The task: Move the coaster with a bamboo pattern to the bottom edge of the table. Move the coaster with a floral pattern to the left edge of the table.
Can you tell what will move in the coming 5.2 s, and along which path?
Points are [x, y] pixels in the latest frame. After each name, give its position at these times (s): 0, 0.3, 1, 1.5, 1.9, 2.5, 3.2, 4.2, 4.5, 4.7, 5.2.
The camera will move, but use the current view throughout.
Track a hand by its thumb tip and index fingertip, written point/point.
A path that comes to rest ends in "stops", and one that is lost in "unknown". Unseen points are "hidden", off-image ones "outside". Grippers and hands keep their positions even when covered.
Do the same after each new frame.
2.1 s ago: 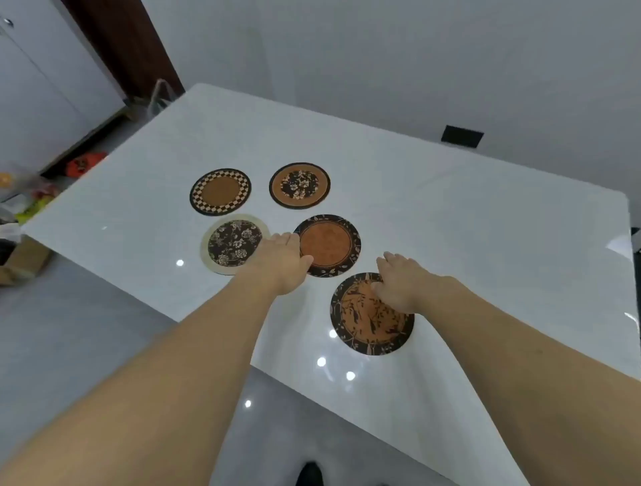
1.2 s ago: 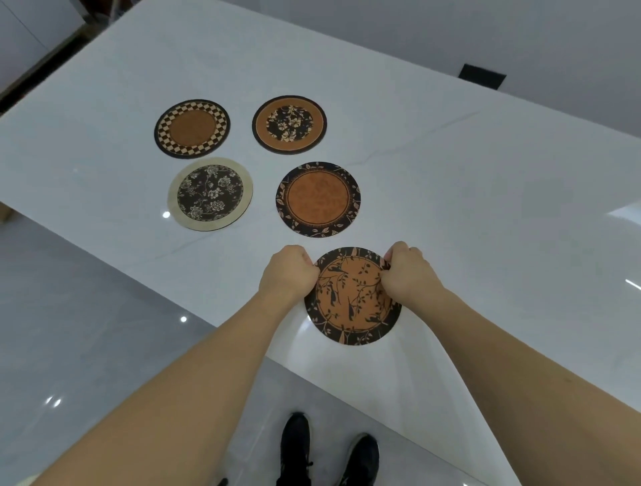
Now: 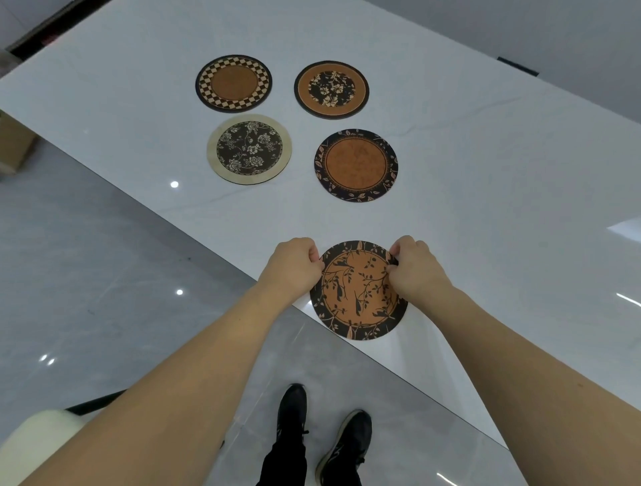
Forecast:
orange bamboo-pattern coaster with dark rim: [359, 290] [358, 291] [362, 303] [362, 303] [362, 303] hidden hidden hidden hidden hidden hidden
dark floral coaster with cream rim: [249, 149] [249, 149] [249, 149] [249, 149] [248, 148] [194, 160] [168, 170] [171, 170] [174, 171] [173, 171] [168, 170]
left hand: [318, 259]/[316, 264] [317, 260]/[315, 264] [201, 196]/[192, 180] [161, 125]/[164, 133] [194, 139]/[180, 122] [139, 143]/[139, 147] [108, 157]/[109, 160] [108, 154]/[108, 163] [109, 155]/[110, 164] [108, 155]/[105, 165] outside
right hand: [390, 263]/[392, 250] [389, 263]/[391, 251] [291, 203]/[295, 173] [257, 145]/[270, 137] [274, 141]/[293, 145] [214, 137]/[229, 135] [184, 150]/[197, 141] [182, 153]/[197, 140] [184, 152]/[198, 139] [185, 151]/[202, 141] outside

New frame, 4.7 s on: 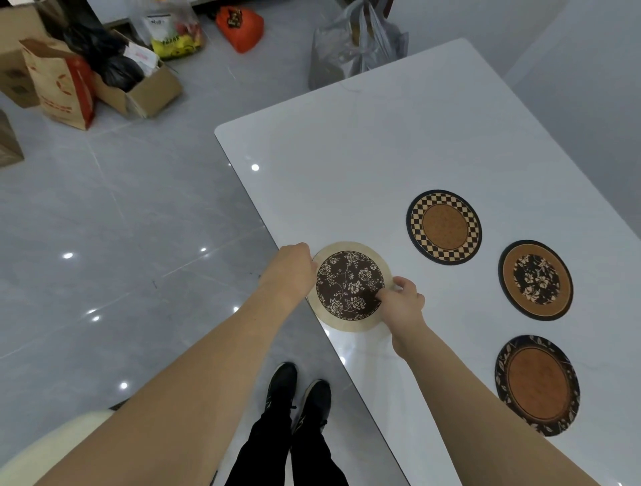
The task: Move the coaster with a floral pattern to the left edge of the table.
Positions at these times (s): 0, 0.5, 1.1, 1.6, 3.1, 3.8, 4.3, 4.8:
left hand: [309, 258]/[302, 266] [134, 192]/[112, 148] outside outside outside outside outside outside
right hand: [383, 293]/[395, 278] [283, 212]/[284, 147] outside outside outside outside outside outside

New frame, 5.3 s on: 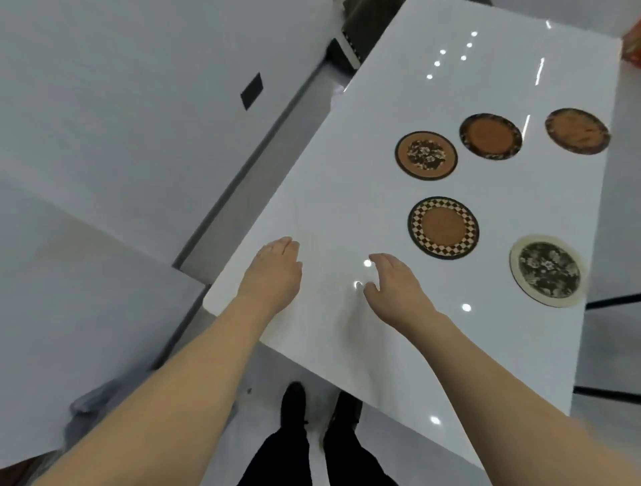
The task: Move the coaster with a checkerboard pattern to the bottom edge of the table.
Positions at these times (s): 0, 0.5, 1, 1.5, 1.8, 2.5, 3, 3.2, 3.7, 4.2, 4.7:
checkerboard-rimmed coaster: [443, 227] [446, 226] [426, 245] [395, 296] [389, 333] [386, 353] [385, 359] [385, 360] stops
left hand: [297, 259]/[293, 239] [407, 215]/[397, 209] [399, 228]/[401, 222] [363, 270]/[352, 282] [361, 309]/[354, 312] [359, 327]/[349, 327] [358, 332]/[350, 331] [359, 332]/[349, 331] [358, 334]/[348, 332] [344, 303]/[341, 306] [178, 293]/[170, 283]
right hand: [372, 282]/[374, 255] [474, 233]/[474, 229] [459, 240]/[461, 237] [426, 277]/[431, 283] [423, 319]/[431, 326] [421, 336]/[428, 344] [421, 339]/[425, 342] [420, 342]/[423, 345] [421, 344]/[427, 350] [421, 311]/[422, 316] [244, 275]/[238, 248]

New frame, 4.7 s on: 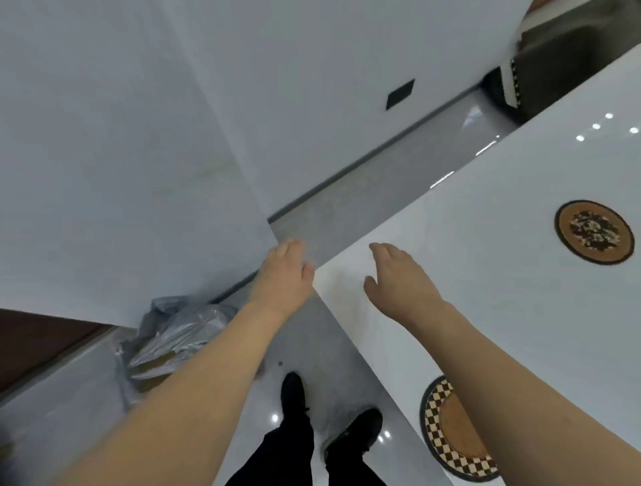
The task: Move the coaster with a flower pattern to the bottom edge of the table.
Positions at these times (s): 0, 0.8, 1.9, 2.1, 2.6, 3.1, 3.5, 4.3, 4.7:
left hand: [307, 262]/[299, 249] [189, 190]/[183, 177] [316, 88]/[320, 84] [346, 87]/[350, 83] [390, 67]/[396, 65] [444, 36]/[449, 36] [489, 29]/[494, 31] [576, 71]/[587, 78] [600, 130]/[616, 142]
right hand: [374, 274]/[374, 245] [249, 189]/[252, 171] [341, 117]/[359, 106] [375, 119]/[394, 111] [417, 96]/[436, 92] [461, 66]/[477, 65] [499, 55]/[516, 57] [557, 91]/[577, 102] [552, 150]/[569, 171]

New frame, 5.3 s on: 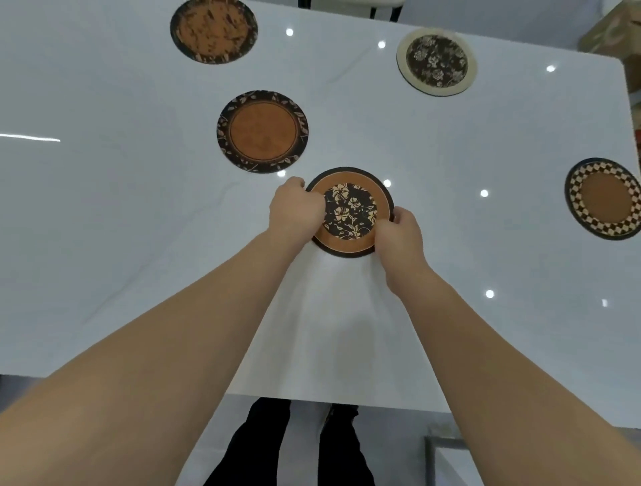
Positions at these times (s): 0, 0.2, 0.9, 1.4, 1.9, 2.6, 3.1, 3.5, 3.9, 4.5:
brown coaster with black flower center: [350, 211] [388, 214] [437, 209] [434, 291] [443, 328] [439, 355] [441, 359] [439, 353] stops
left hand: [309, 199]/[317, 196] [351, 204]/[350, 192] [403, 204]/[397, 188] [390, 269]/[398, 285] [408, 312]/[396, 306] [394, 337]/[385, 336] [393, 341]/[385, 338] [331, 321]/[318, 302] [127, 387]/[106, 363] outside
right hand: [379, 225]/[380, 214] [421, 227]/[436, 207] [471, 227]/[493, 204] [469, 279]/[464, 268] [481, 321]/[491, 323] [481, 349]/[484, 337] [483, 351]/[487, 339] [436, 337]/[433, 298] [235, 360]/[213, 316] outside

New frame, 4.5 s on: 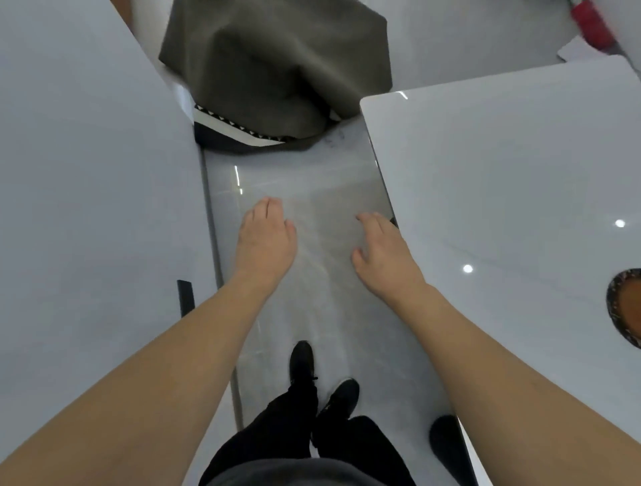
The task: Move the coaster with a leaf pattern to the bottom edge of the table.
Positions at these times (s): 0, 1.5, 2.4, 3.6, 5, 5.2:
orange coaster with black leaf-pattern rim: [630, 308] [630, 308] outside [606, 266] [493, 283] [474, 284]
left hand: [285, 220]/[276, 202] [525, 220]/[532, 210] [637, 269]/outside [617, 229]/[623, 223] [500, 248]/[511, 242] [479, 252]/[494, 247]
right hand: [363, 247]/[361, 214] [549, 273]/[573, 266] outside [629, 299]/outside [523, 308]/[546, 300] [501, 311]/[522, 306]

